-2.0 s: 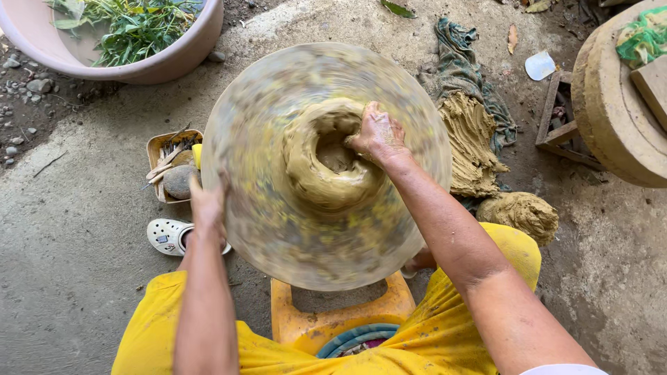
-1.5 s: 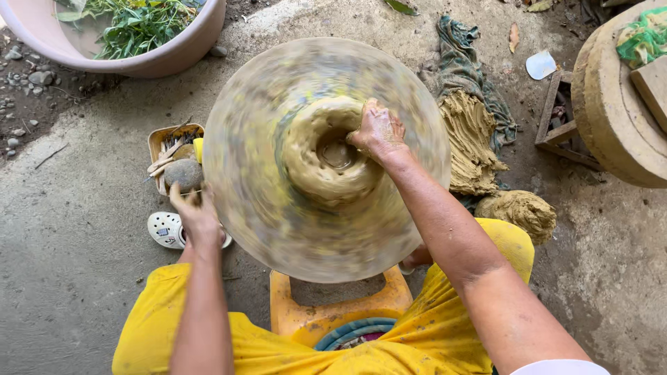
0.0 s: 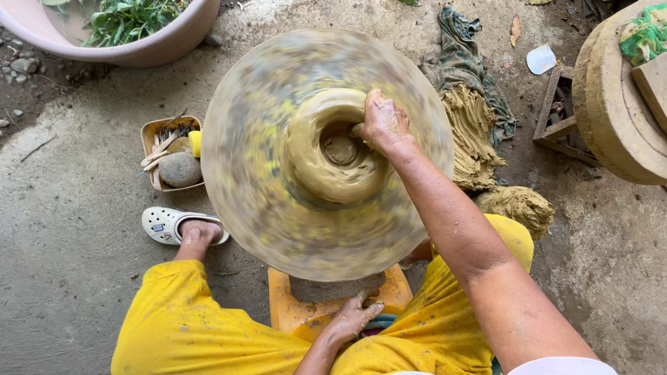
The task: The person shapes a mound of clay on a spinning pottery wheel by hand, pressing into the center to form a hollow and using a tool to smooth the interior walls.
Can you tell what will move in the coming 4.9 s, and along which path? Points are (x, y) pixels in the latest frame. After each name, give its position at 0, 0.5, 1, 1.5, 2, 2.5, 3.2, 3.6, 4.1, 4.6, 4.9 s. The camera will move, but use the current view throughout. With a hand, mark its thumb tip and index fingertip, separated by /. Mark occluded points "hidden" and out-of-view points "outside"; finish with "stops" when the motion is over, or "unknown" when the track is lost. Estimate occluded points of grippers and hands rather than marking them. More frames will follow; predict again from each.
left hand: (383, 305)/(370, 292) (372, 307)/(370, 294) (244, 216)/(220, 223) (223, 204)/(209, 206) (200, 164)/(165, 161) (375, 303)/(367, 292) (296, 238)/(306, 220) (219, 187)/(190, 184) (209, 184)/(187, 180) (225, 208)/(186, 207) (235, 216)/(220, 217)

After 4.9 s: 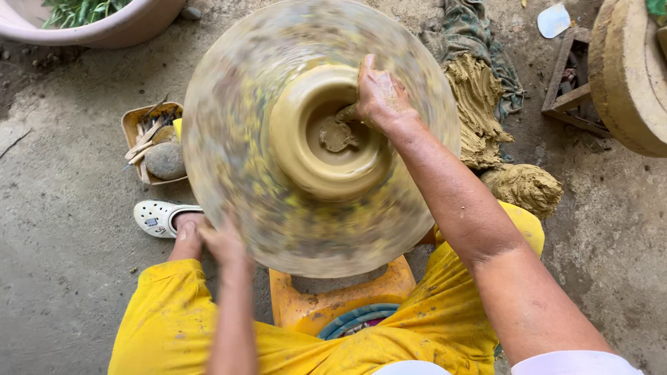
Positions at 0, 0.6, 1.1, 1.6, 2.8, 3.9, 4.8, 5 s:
round paint-speckled pottery wheel: (321, 138) (321, 136) (321, 132) (328, 132) (295, 102) stops
hollowed clay pot: (331, 132) (329, 132) (329, 124) (333, 125) (287, 99) stops
pink smoothing strip: hidden hidden hidden hidden (462, 308) (462, 308) (462, 308) (478, 309)
left hand: (232, 205)/(217, 206) (380, 291)/(371, 271) (373, 283)/(366, 272) (374, 281)/(366, 268) (348, 274)/(332, 252) (348, 279)/(345, 254) (329, 273)/(325, 249) (327, 272)/(323, 248)
right hand: (353, 111)/(375, 68) (354, 119)/(370, 67) (346, 117)/(377, 59) (351, 120)/(375, 62) (562, 98)/(601, 80) (442, 292)/(448, 287) (427, 311)/(430, 293) (412, 281)/(413, 265)

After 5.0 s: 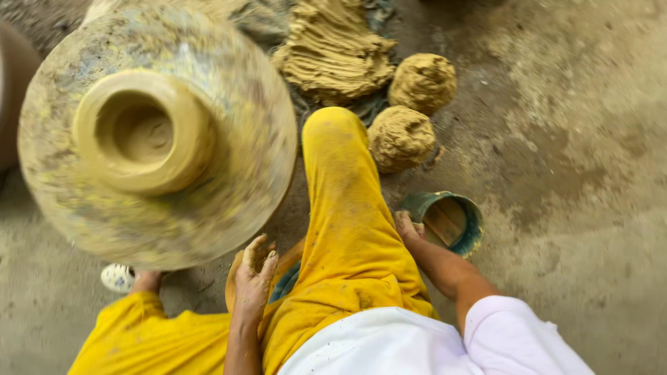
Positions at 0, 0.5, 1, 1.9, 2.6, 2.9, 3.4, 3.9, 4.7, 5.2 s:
pink smoothing strip: (444, 217) (478, 196) hidden hidden hidden hidden hidden (458, 228) hidden hidden
left hand: (274, 255)/(265, 237) (277, 258)/(267, 240) (274, 253)/(267, 232) (270, 253)/(263, 231) (275, 255)/(267, 233) (268, 252)/(260, 230) (270, 254)/(262, 232) (399, 234)/(408, 192) (560, 266)/(561, 261) outside
right hand: (399, 226)/(392, 212) (466, 212)/(467, 204) (428, 220)/(426, 209) (430, 220)/(427, 213) (426, 222)/(422, 218) (447, 214)/(446, 210) (429, 220)/(425, 217) (469, 223)/(478, 217) (461, 254)/(475, 242) (465, 250)/(477, 238)

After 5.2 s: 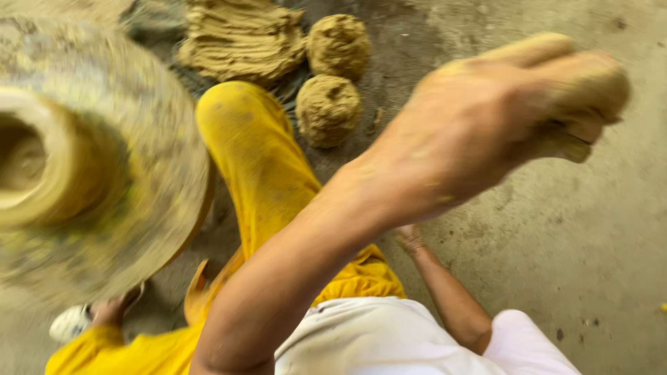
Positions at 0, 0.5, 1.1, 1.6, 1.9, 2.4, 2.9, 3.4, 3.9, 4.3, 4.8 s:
round paint-speckled pottery wheel: (65, 161) (65, 161) (112, 158) (131, 155) (145, 166) (147, 166) (141, 165) (150, 167) (149, 168) (150, 170) (142, 168)
hollowed clay pot: (40, 156) (40, 156) (40, 156) (40, 156) (40, 156) (59, 164) (51, 166) (58, 171) (55, 171) stops
pink smoothing strip: hidden hidden outside (37, 110) (97, 150) (101, 153) (92, 156) (99, 164) (95, 166) (92, 167) (87, 167)
left hand: (570, 139)/(570, 118) (403, 92)/(391, 56) (57, 271)/(18, 289) (106, 277)/(88, 299) (39, 250)/(0, 274) (116, 267)/(98, 293) (93, 278)/(103, 282) (76, 280)/(80, 289) (116, 284)/(116, 296) (40, 268)/(31, 275) (118, 276)/(100, 298)
right hand: (392, 204)/(400, 189) (254, 122)/(257, 105) (61, 34)/(70, 28) outside (91, 126)/(62, 75) (97, 137)/(84, 88) (91, 138)/(80, 91) (90, 144)/(85, 107) (83, 143)/(77, 109) (81, 144)/(74, 109) (79, 146)/(69, 109)

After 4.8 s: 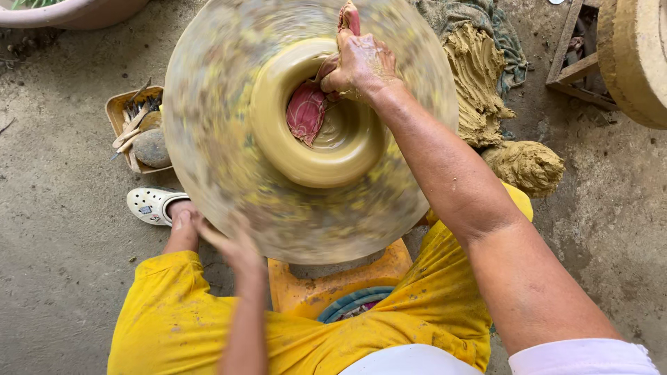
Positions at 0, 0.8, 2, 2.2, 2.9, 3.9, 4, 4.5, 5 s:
hollowed clay pot: (318, 114) (324, 118) (324, 119) (325, 117) (320, 111) (328, 104) (324, 108) stops
pink smoothing strip: (310, 107) (312, 114) (314, 103) (313, 102) (312, 93) (319, 86) stops
left hand: (240, 211)/(201, 211) (184, 153)/(165, 144) (379, 281)/(375, 269) (377, 286)/(377, 280) (312, 246)/(292, 250) (232, 219)/(230, 223) (278, 240)/(259, 247) (211, 204)/(207, 203) (211, 198)/(178, 207)
right hand: (328, 90)/(347, 51) (328, 91)/(346, 56) (337, 84)/(354, 50) (338, 82)/(355, 53) (341, 78)/(359, 46) (347, 69)/(365, 44) stops

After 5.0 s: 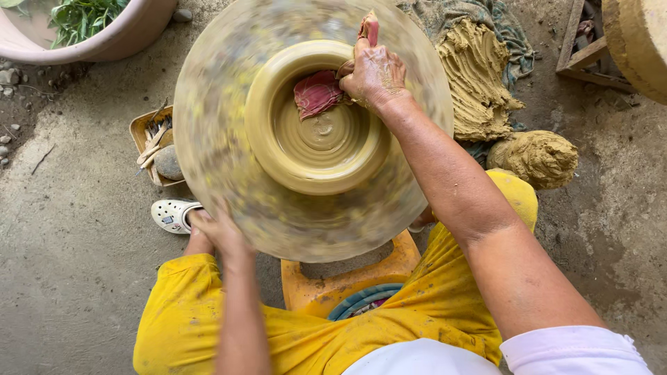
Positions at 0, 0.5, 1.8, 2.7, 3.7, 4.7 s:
pink smoothing strip: (319, 93) (321, 91) (321, 87) (323, 84) stops
left hand: (223, 206)/(193, 216) (185, 179)/(171, 175) (316, 235)/(317, 206) (225, 211)/(206, 217) (389, 278)/(379, 255) (175, 139)/(153, 140)
right hand: (347, 80)/(363, 52) (351, 80)/(365, 57) (351, 73)/(366, 55) (355, 76)/(368, 51) (353, 74)/(370, 44) (358, 72)/(369, 49)

